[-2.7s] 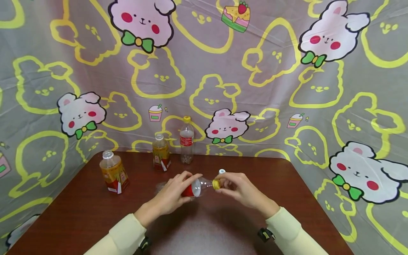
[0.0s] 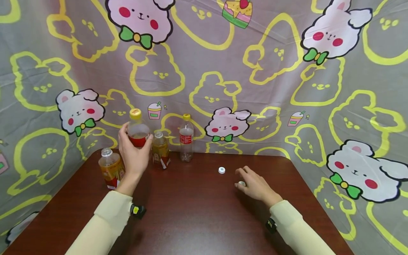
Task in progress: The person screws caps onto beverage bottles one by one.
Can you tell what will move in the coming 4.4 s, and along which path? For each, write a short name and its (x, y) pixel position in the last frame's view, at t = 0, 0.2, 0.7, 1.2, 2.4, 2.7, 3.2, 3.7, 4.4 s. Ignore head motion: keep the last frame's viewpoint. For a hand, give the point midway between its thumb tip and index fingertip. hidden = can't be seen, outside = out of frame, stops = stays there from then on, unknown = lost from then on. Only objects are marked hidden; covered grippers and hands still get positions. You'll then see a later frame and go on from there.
yellow-label tea bottle: (161, 151) (161, 151) (161, 151) (161, 151) (161, 151) (161, 151) (161, 150) (162, 150) (171, 149)
white bottle cap: (242, 183) (242, 183) (243, 185) (243, 184) (236, 178) (230, 177) (225, 178) (226, 179) (226, 174)
left hand: (140, 129) (138, 123) (139, 127) (137, 133) (152, 126) (158, 139) (157, 144) (159, 145) (172, 147)
right hand: (235, 180) (238, 183) (240, 187) (240, 188) (232, 180) (227, 178) (222, 181) (222, 182) (222, 177)

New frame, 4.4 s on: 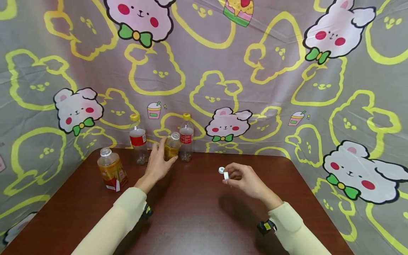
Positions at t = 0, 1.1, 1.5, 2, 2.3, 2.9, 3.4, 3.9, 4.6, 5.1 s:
yellow-label tea bottle: (171, 149) (185, 171) (186, 174) stops
white bottle cap: (226, 176) (211, 165) (209, 169) (209, 173) stops
left hand: (172, 147) (191, 170) (193, 174) stops
right hand: (223, 178) (209, 168) (209, 171) (209, 176) (209, 175) (210, 171) (208, 176) (214, 177) (207, 177) (210, 179)

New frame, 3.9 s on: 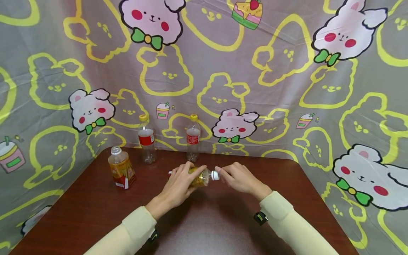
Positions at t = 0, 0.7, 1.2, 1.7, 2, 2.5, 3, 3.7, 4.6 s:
right hand: (220, 177) (213, 177) (216, 179) (213, 178) (214, 180) (213, 179) (213, 176) (217, 184) (216, 186)

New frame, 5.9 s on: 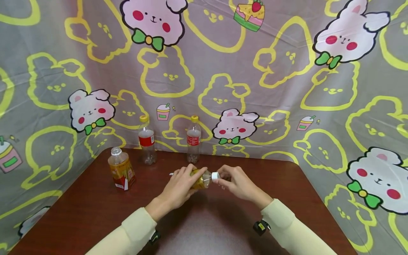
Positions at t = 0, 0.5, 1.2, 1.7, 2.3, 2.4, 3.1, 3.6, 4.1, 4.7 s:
yellow-label tea bottle: (194, 178) (192, 172) (175, 152) (174, 149) stops
white bottle cap: (215, 177) (206, 162) (174, 136) (172, 133) stops
white bottle cap: (228, 172) (228, 172) (228, 172) (228, 172) (229, 175) (229, 176) (232, 175) (234, 165) (235, 168) (236, 171)
left hand: (202, 180) (197, 171) (175, 148) (172, 144) (172, 143) (172, 143) (168, 149) (133, 153) (111, 154) (121, 159)
right hand: (214, 180) (223, 170) (227, 168) (224, 171) (225, 179) (226, 180) (229, 178) (230, 168) (230, 171) (233, 174)

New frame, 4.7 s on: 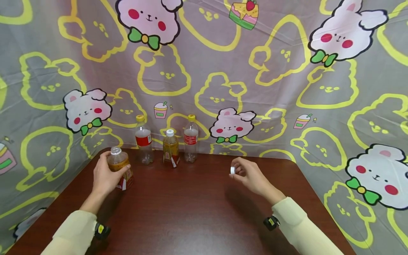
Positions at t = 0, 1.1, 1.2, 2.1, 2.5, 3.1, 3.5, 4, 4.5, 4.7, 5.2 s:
orange-and-red-label tea bottle: (119, 169) (168, 160) (170, 161) (186, 176) (185, 179) stops
white bottle cap: (233, 170) (223, 165) (223, 164) (211, 172) (210, 176) (210, 182) (209, 180) stops
left hand: (118, 159) (175, 158) (178, 160) (198, 176) (199, 179) (199, 185) (200, 184) stops
right hand: (230, 173) (221, 167) (221, 167) (210, 175) (208, 179) (209, 186) (208, 184) (207, 178) (210, 182) (209, 183) (210, 179)

